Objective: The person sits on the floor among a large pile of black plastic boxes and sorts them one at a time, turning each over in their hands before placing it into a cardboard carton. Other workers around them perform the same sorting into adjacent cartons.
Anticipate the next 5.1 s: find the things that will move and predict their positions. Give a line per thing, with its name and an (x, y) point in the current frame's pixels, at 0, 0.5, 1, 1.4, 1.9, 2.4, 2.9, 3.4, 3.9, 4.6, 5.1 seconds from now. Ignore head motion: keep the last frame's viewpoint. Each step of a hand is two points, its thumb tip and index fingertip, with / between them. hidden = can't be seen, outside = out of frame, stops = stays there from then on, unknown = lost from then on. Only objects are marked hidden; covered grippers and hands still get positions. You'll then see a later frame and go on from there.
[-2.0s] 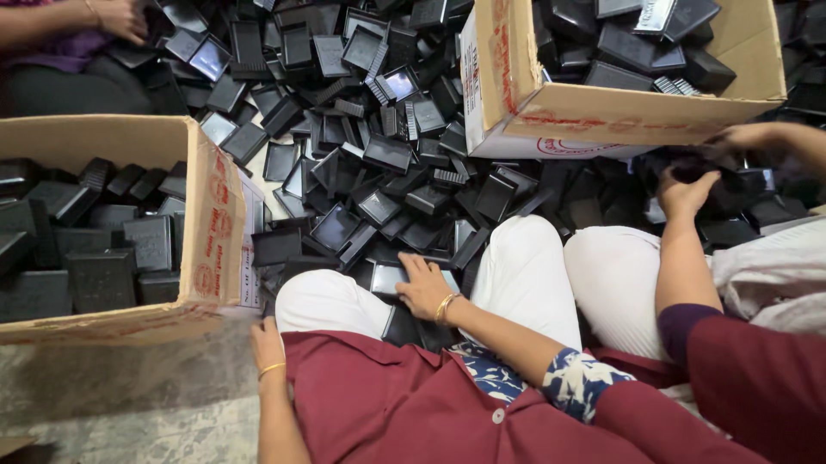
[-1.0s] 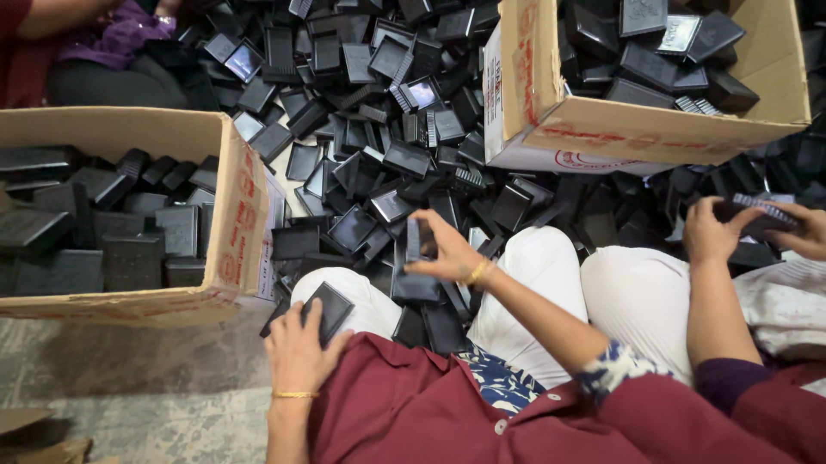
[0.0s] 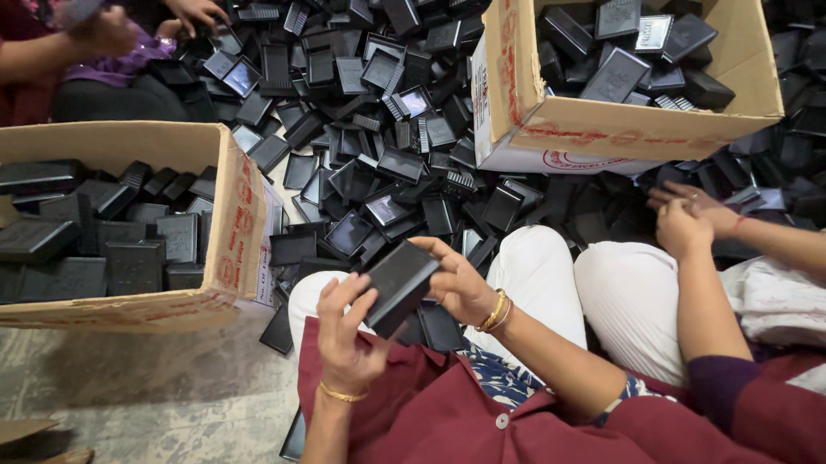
black plastic box lid: (398, 284) (515, 106) hidden hidden hidden hidden hidden hidden hidden hidden hidden
black ribbed plastic box base: (405, 294) (519, 113) hidden hidden hidden hidden hidden hidden hidden hidden hidden
black plastic box lid: hidden hidden (283, 333) (237, 349) (395, 307) (395, 302) hidden hidden hidden hidden hidden
black ribbed plastic box base: hidden hidden (442, 226) (440, 235) (421, 294) (400, 311) hidden hidden hidden hidden hidden
black plastic box lid: hidden hidden hidden hidden hidden hidden hidden hidden (317, 328) (381, 319) (365, 298)
black ribbed plastic box base: hidden hidden hidden hidden hidden hidden hidden (382, 218) (406, 279) (405, 316) (372, 303)
left hand: (400, 320)/(372, 290) (293, 308)/(281, 290) (286, 349)/(274, 333) (236, 371)/(223, 362) (393, 352)/(384, 307) (381, 328)/(371, 294) (289, 326)/(275, 310) (308, 356)/(297, 347) (326, 358)/(304, 337) (399, 354)/(378, 305) (360, 335)/(348, 296)
right hand: (426, 286)/(406, 238) (516, 150)/(559, 108) (439, 210)/(456, 182) (442, 250)/(452, 240) (438, 329)/(414, 253) (430, 317)/(414, 279) (446, 204)/(447, 187) (394, 249)/(376, 238) (406, 287)/(401, 248) (416, 340)/(389, 276) (413, 298)/(403, 259)

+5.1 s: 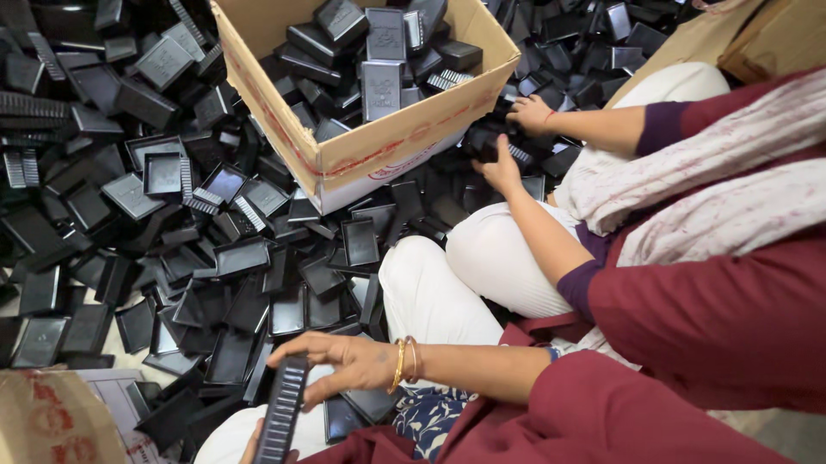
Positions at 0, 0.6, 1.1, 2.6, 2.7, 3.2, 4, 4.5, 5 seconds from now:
black plastic box lid: hidden hidden hidden (259, 389) (283, 407) (310, 386) (290, 316) hidden hidden
black ribbed plastic box base: hidden hidden hidden (338, 297) (340, 301) (331, 356) (300, 316) hidden hidden
left hand: (304, 436)/(266, 411) outside/(179, 463) outside (255, 428)/(251, 400) (280, 438)/(274, 406) (317, 423)/(283, 389) (281, 420)/(239, 409) outside outside
right hand: (312, 395)/(281, 363) (311, 251)/(306, 226) (349, 247)/(367, 239) (349, 312)/(337, 251) (352, 318)/(336, 259) (357, 384)/(307, 320) (338, 294)/(310, 285) (315, 302)/(316, 266) (344, 300)/(347, 286)

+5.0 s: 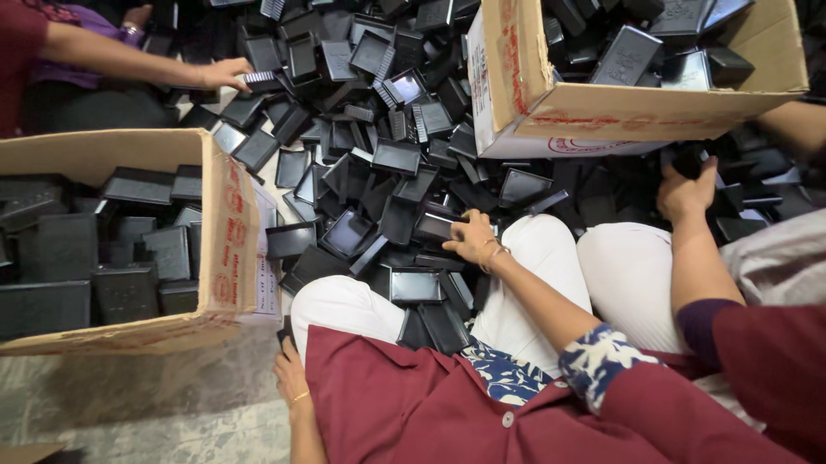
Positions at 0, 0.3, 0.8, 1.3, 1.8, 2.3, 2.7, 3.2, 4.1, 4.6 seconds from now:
black plastic box half: (285, 335) (279, 333) (365, 279) hidden hidden hidden hidden hidden hidden hidden
black ribbed plastic box base: (439, 226) (449, 244) (408, 304) (476, 257) (465, 272) (456, 273) (447, 286) (452, 293) hidden hidden
black plastic box lid: hidden hidden hidden (367, 249) (387, 230) (432, 288) (416, 302) (421, 304) hidden hidden
glossy black plastic box lid: (416, 285) (416, 285) (416, 285) (416, 285) (416, 285) hidden hidden hidden (412, 286) (371, 270)
left hand: (292, 349)/(281, 323) (295, 345)/(251, 337) (372, 302)/(322, 265) (369, 257)/(361, 255) (368, 243)/(367, 229) (447, 310)/(417, 250) (442, 330)/(432, 281) (432, 334)/(431, 289) (423, 308)/(424, 264) (396, 292)/(386, 255)
right hand: (445, 248)/(453, 238) (452, 254)/(462, 221) (417, 322)/(406, 265) (474, 271)/(490, 224) (466, 285)/(468, 238) (457, 307)/(453, 241) (445, 328)/(441, 251) (442, 336)/(443, 255) (468, 190)/(478, 165) (454, 245)/(461, 235)

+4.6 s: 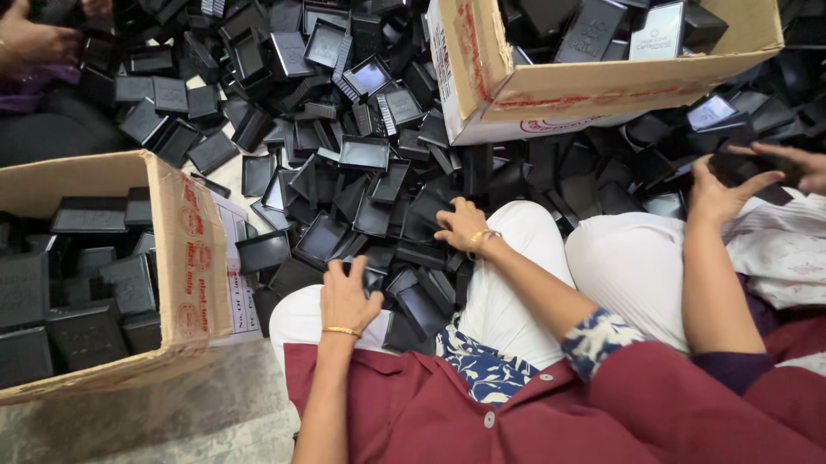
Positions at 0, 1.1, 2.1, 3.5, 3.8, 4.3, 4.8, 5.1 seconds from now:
glossy black plastic box lid: (351, 272) (416, 282) hidden hidden hidden hidden hidden hidden
black ribbed plastic box base: (432, 210) (440, 274) hidden hidden hidden hidden hidden hidden
black plastic box lid: hidden hidden hidden (351, 277) (428, 286) (432, 270) hidden hidden
black ribbed plastic box base: hidden hidden hidden (439, 246) (449, 275) (436, 278) hidden hidden
left hand: (378, 292)/(364, 256) (452, 313)/(420, 246) (386, 243)/(375, 221) (387, 290)/(359, 250) (437, 320)/(433, 270) (411, 298)/(399, 268) (409, 266)/(405, 250) (428, 305)/(433, 277)
right hand: (434, 236)/(441, 225) (455, 327)/(448, 219) (529, 92)/(542, 75) (455, 289)/(438, 224) (458, 316)/(429, 245) (457, 283)/(439, 243) (472, 145)/(483, 123) (466, 261)/(464, 239)

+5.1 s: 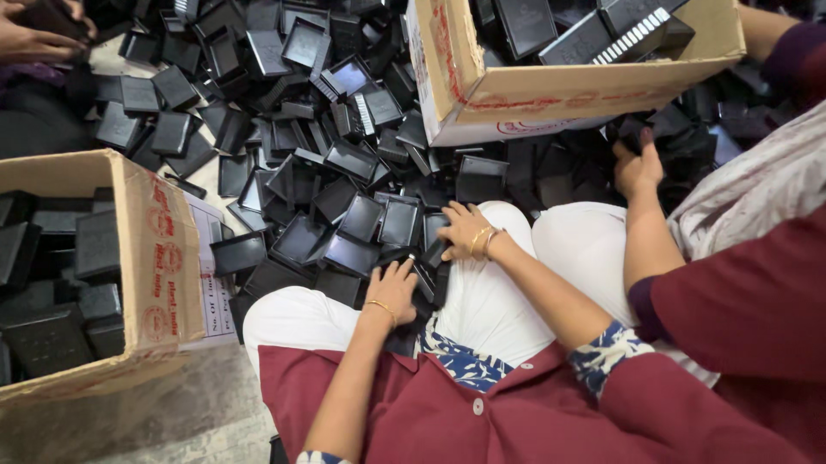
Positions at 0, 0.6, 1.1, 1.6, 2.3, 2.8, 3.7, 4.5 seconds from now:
black plastic box lid: (394, 264) (359, 246) (408, 302) (426, 315) hidden hidden hidden hidden
black ribbed plastic box base: (439, 237) (455, 229) (419, 296) (433, 319) hidden hidden hidden hidden
left hand: (409, 305)/(413, 277) (363, 270)/(351, 257) (429, 331)/(397, 300) (437, 360)/(418, 312) (348, 249)/(346, 234) (376, 201)/(379, 175) (328, 205)/(312, 201) (280, 284)/(270, 264)
right hand: (446, 261)/(445, 239) (466, 248)/(462, 202) (438, 320)/(419, 237) (448, 302)/(437, 235) (419, 189)/(422, 165) (423, 256)/(411, 246) (393, 270)/(396, 220) (382, 246)/(411, 224)

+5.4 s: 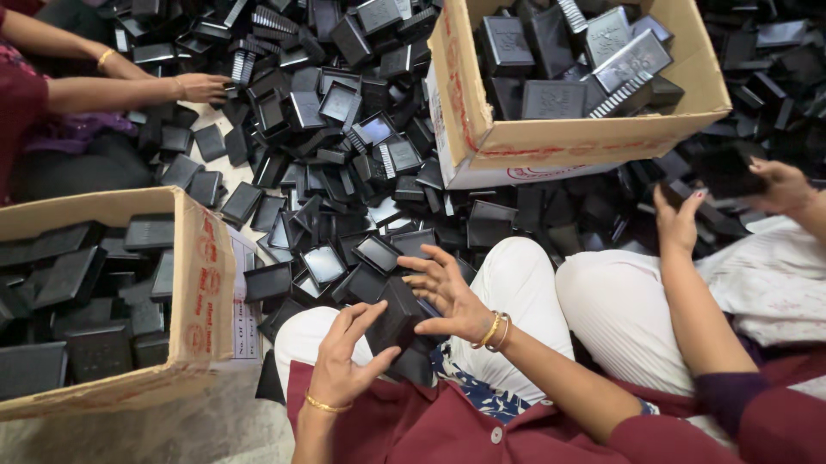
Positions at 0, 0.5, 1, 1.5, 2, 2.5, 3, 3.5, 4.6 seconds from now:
black plastic box lid: (390, 322) (408, 344) (350, 326) (352, 326) (374, 325) (374, 312) hidden hidden hidden
black plastic box half: (404, 304) (430, 329) hidden hidden hidden hidden hidden hidden hidden
black ribbed plastic box base: hidden hidden (375, 281) (374, 290) (375, 302) (381, 311) hidden hidden hidden
left hand: (395, 350)/(381, 302) (415, 369)/(409, 322) (361, 356)/(333, 321) (367, 350)/(339, 322) (391, 356)/(356, 317) (388, 338)/(362, 305) (396, 262)/(396, 246) (418, 271)/(417, 249) (396, 346)/(374, 300)
right hand: (419, 332)/(421, 246) (423, 304)/(418, 239) (384, 318)/(392, 271) (394, 324)/(391, 297) (406, 348)/(403, 315) (406, 315)/(392, 265) (486, 161)/(507, 141) (405, 227)/(411, 210) (410, 333)/(388, 268)

